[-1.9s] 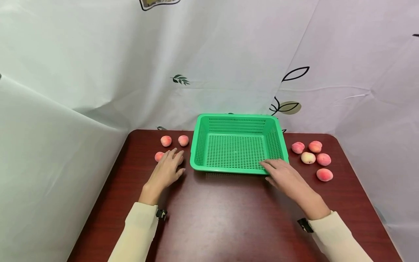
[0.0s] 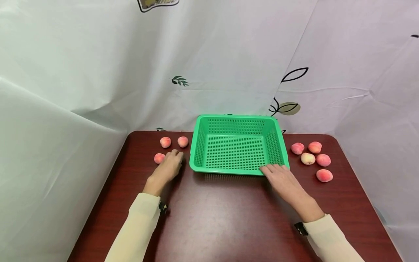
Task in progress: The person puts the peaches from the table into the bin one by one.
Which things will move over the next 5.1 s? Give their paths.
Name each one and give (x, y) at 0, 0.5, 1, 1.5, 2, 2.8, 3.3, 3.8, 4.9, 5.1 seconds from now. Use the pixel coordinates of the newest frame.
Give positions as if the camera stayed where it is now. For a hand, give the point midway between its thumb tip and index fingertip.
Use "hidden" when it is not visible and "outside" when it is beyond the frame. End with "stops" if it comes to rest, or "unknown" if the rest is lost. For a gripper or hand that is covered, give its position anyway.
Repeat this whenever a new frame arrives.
pale pink peach: hidden hidden (184, 141) (191, 136) (200, 129) (215, 128) hidden hidden hidden hidden
left hand: (177, 162) (177, 149) (182, 141) (189, 136) (196, 131) (211, 129) (216, 134) (217, 135) (218, 140) (218, 139)

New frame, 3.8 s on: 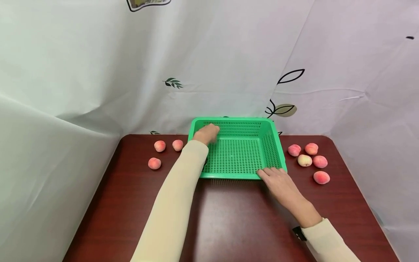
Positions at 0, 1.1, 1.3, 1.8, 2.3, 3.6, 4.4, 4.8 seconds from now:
left hand: (213, 138) (213, 143) (213, 142) (212, 138) (217, 128) (177, 141) (160, 160) (160, 163)

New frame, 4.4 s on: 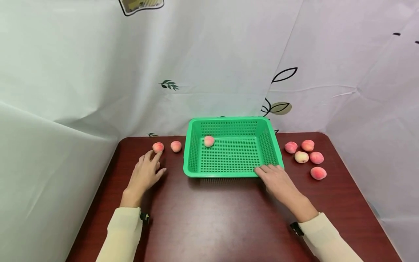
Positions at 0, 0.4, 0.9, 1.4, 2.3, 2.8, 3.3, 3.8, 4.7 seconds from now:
reddish pink peach: hidden hidden hidden hidden (160, 154) (168, 142) (181, 135) (198, 127) hidden
left hand: (158, 161) (158, 165) (156, 166) (155, 166) (158, 154) (174, 145) (184, 140) (199, 133) (212, 129)

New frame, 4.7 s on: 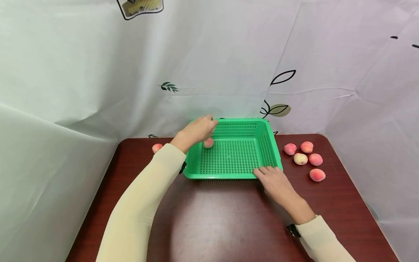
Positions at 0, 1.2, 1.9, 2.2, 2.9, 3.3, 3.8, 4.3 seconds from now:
left hand: (211, 131) (218, 137) (220, 141) (221, 143) (221, 146) (221, 148) (221, 147) (226, 138)

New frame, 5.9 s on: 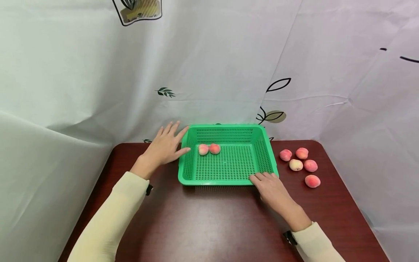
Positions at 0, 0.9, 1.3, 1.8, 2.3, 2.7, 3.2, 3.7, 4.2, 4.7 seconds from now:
pink peach: (171, 153) (171, 153) hidden hidden hidden hidden hidden hidden (176, 142) (187, 136)
left hand: (185, 138) (172, 147) (174, 150) (176, 152) (176, 153) (174, 155) (175, 151) (171, 147) (176, 141) (189, 136)

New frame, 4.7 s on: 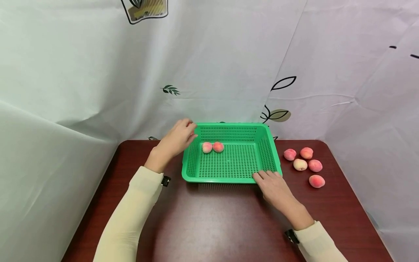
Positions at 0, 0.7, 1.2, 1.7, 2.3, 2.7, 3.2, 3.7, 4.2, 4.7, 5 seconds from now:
pink peach: (191, 134) (207, 131) hidden hidden hidden hidden hidden hidden hidden hidden hidden
left hand: (193, 134) (209, 131) (222, 136) (224, 137) (232, 140) (232, 143) (234, 146) (236, 149) (236, 150) (237, 149) (239, 147)

